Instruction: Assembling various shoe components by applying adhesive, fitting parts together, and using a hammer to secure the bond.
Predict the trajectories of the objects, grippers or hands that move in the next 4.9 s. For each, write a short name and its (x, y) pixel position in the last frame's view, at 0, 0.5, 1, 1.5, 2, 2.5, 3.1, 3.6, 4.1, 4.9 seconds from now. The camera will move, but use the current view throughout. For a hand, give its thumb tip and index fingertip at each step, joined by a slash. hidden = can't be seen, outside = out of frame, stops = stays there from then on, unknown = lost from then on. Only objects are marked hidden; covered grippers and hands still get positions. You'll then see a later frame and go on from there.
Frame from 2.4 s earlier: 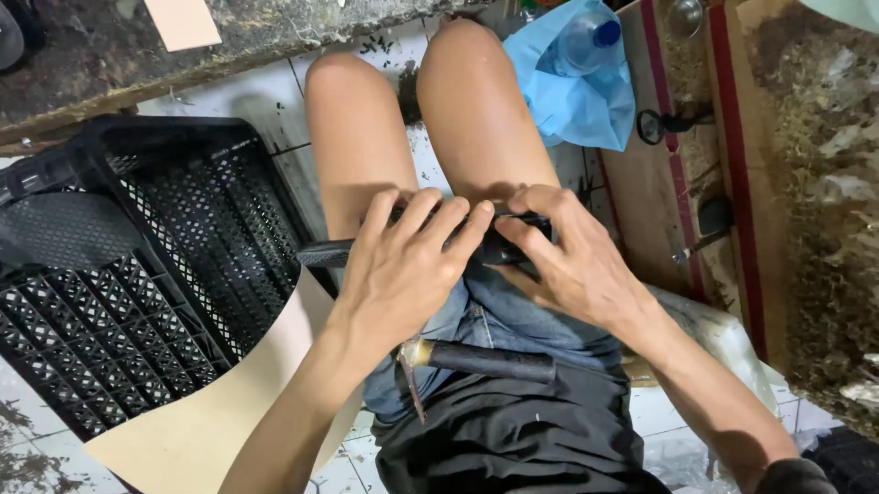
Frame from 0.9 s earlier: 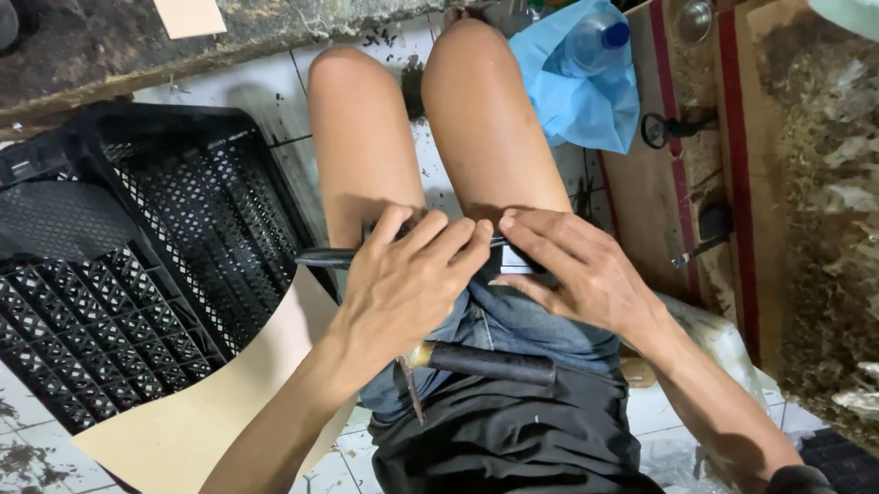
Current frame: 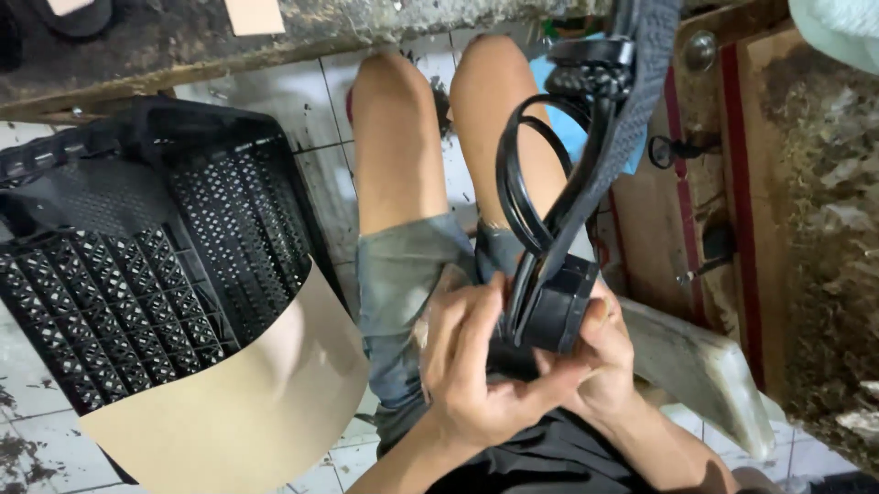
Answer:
black block-heeled sandal: (584, 192) (604, 172) (622, 165) (587, 167) (513, 208) (474, 247) (492, 277) (525, 296) (509, 309) (390, 303)
left hand: (592, 356)/(499, 286) (571, 344)/(500, 282) (581, 344)/(510, 262) (526, 298)/(516, 307) (491, 293)/(469, 338) (476, 289)/(466, 297) (497, 302)/(481, 327) (524, 339)/(510, 330) (461, 349)/(451, 326) (361, 251)/(355, 186)
right hand: (591, 311)/(538, 266) (563, 314)/(566, 318) (562, 328)/(558, 305) (566, 351)/(568, 271) (558, 290)/(540, 298) (523, 303)/(524, 318) (517, 312)/(551, 324) (537, 295)/(546, 253) (519, 278)/(528, 267) (484, 317)/(480, 260)

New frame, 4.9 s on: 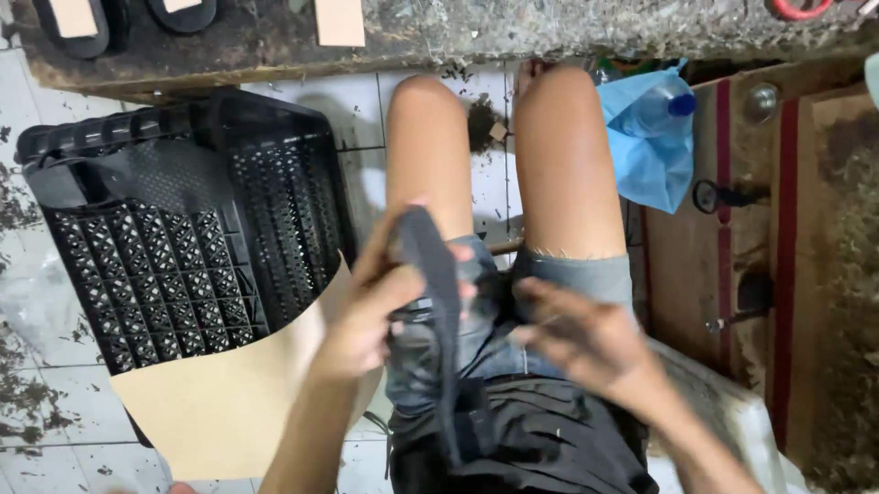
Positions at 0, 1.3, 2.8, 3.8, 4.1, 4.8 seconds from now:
black block-heeled sandal: (444, 322) (526, 257) (535, 254) (546, 360) (553, 391) (565, 415)
cobbler's hammer with black handle: hidden (666, 246) (680, 244) (798, 447) (802, 461) (787, 439)
left hand: (424, 271)/(421, 206) (534, 264)/(519, 189) (544, 279)/(529, 187) (573, 403)/(571, 324) (574, 428)/(574, 363) (578, 440)/(580, 403)
right hand: (522, 343)/(525, 287) (616, 269)/(612, 250) (614, 262)/(606, 252) (689, 456)/(685, 409) (692, 477)/(687, 429) (684, 461)/(671, 425)

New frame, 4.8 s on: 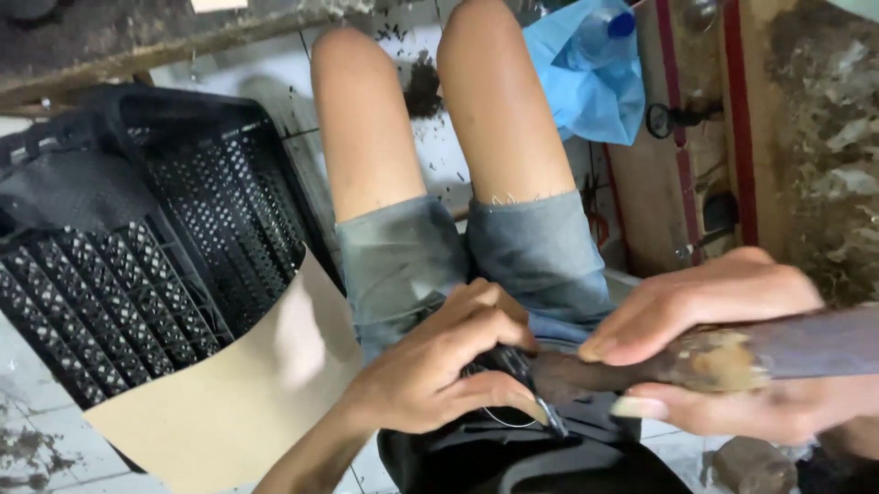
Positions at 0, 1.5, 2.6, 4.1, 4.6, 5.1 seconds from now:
black block-heeled sandal: (511, 370) (466, 246) (456, 236) (453, 232) (452, 229) (443, 216)
cobbler's hammer with black handle: (721, 360) (658, 426) (607, 288) (617, 287) (597, 257) (558, 215)
left hand: (524, 394)/(528, 355) (516, 367)/(475, 272) (492, 328)/(474, 257) (491, 302)/(477, 248) (485, 293)/(478, 244) (476, 275)/(478, 230)
right hand: (628, 399)/(609, 363) (577, 414)/(588, 395) (562, 311)/(552, 291) (565, 305)/(563, 277) (555, 274)/(545, 256) (512, 239)/(502, 221)

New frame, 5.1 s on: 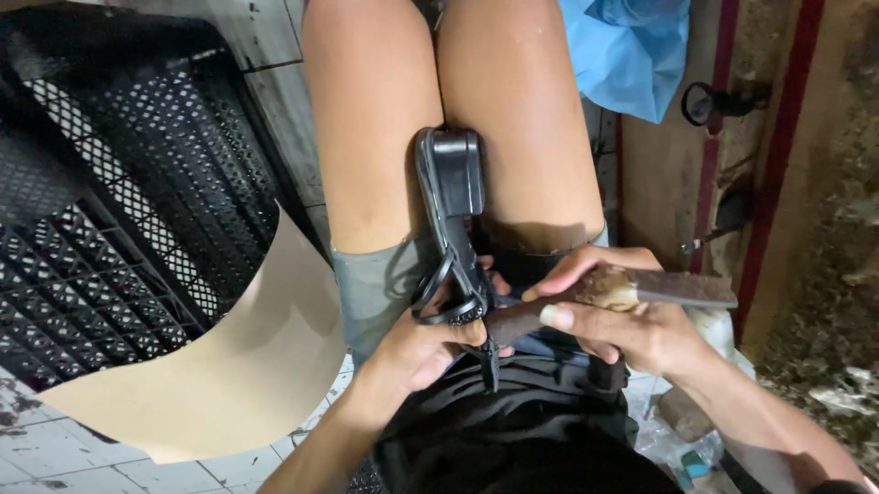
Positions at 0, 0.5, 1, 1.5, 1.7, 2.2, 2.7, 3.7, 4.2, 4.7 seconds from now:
black block-heeled sandal: (455, 247) (459, 240) (480, 289) (485, 289) (489, 277) (485, 278) (485, 275) (491, 267) (491, 255) (498, 260)
cobbler's hammer with black handle: (608, 298) (641, 275) (596, 411) (651, 355) (635, 324) (651, 308) (622, 296) (622, 283) (627, 262) (623, 250)
left hand: (493, 333)/(492, 260) (507, 328)/(485, 256) (469, 331)/(445, 242) (502, 368)/(464, 224) (511, 357)/(473, 223) (494, 356)/(473, 227) (503, 351)/(473, 224) (489, 313)/(472, 187) (482, 328)/(469, 172) (486, 292)/(478, 188)
right hand: (548, 318)/(536, 290) (582, 309)/(568, 280) (533, 399)/(551, 365) (590, 368)/(587, 338) (576, 347)/(575, 329) (595, 334)/(585, 311) (553, 329)/(545, 307) (552, 309)/(554, 287) (558, 303)/(550, 274) (555, 282)/(550, 261)

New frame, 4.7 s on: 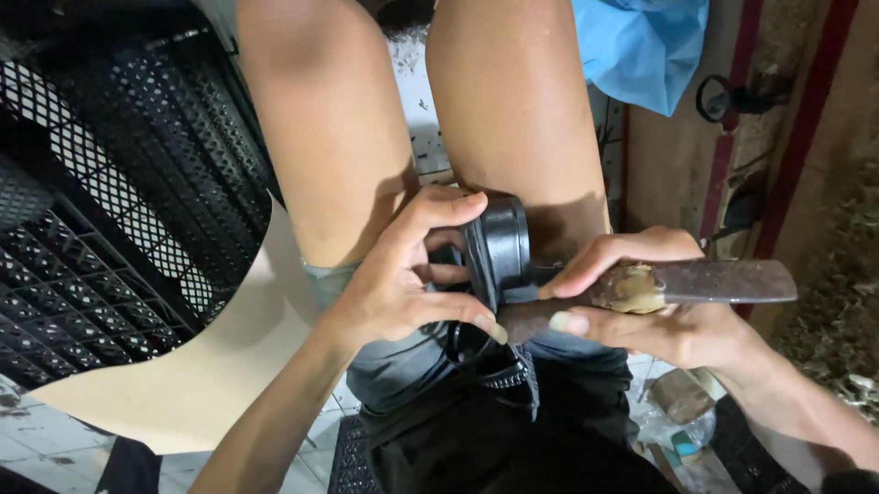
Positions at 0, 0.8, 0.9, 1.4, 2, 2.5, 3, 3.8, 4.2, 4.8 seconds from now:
black block-heeled sandal: (497, 288) (490, 318) (494, 324) (498, 301) (516, 329) outside outside outside outside outside
cobbler's hammer with black handle: (635, 291) (671, 348) (670, 367) (701, 309) (720, 279) outside outside outside outside outside
left hand: (484, 322)/(477, 209) (481, 351)/(470, 215) (472, 337)/(464, 227) (479, 224)/(482, 189) (484, 280)/(503, 223) outside outside outside outside outside
right hand: (559, 320)/(554, 297) (586, 365)/(589, 325) (590, 368)/(587, 324) (572, 289)/(597, 254) (578, 305)/(581, 263) outside outside outside outside outside

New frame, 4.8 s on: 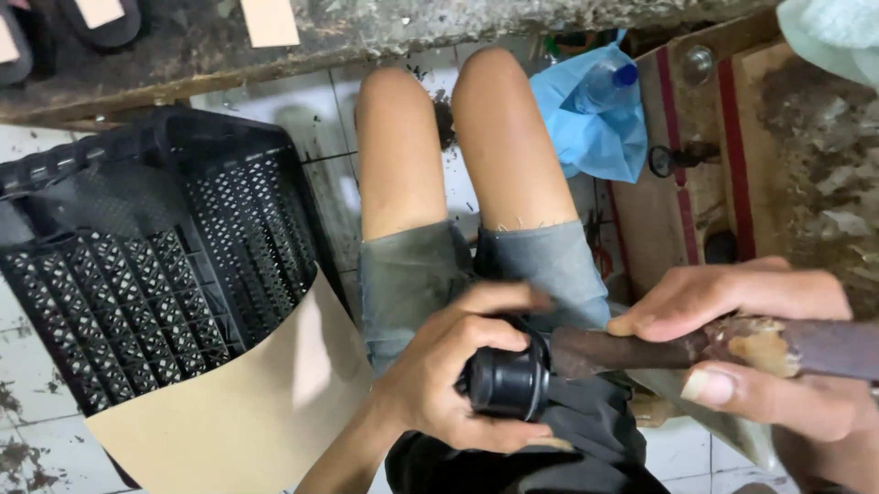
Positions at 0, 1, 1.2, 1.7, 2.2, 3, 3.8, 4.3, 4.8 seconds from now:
black block-heeled sandal: (508, 379) (505, 292) (512, 285) (505, 260) (499, 257) (488, 260) (495, 256) (491, 262) (486, 253)
cobbler's hammer with black handle: (742, 347) (832, 281) (762, 250) (681, 213) (568, 190) (567, 244) (577, 172) (599, 253) (579, 245)
left hand: (544, 435)/(521, 341) (514, 374)/(535, 227) (477, 220)/(517, 217) (479, 177)/(476, 223) (450, 144)/(482, 174) (448, 149)/(484, 180) (457, 151)/(480, 175) (496, 254)/(479, 175) (489, 247)/(478, 174)
right hand: (690, 380)/(639, 323) (818, 325)/(715, 249) (703, 272)/(656, 220) (594, 232)/(588, 205) (514, 179)/(516, 177) (528, 236)/(520, 226) (524, 181)/(524, 169) (553, 251)/(555, 234) (534, 243)/(538, 232)

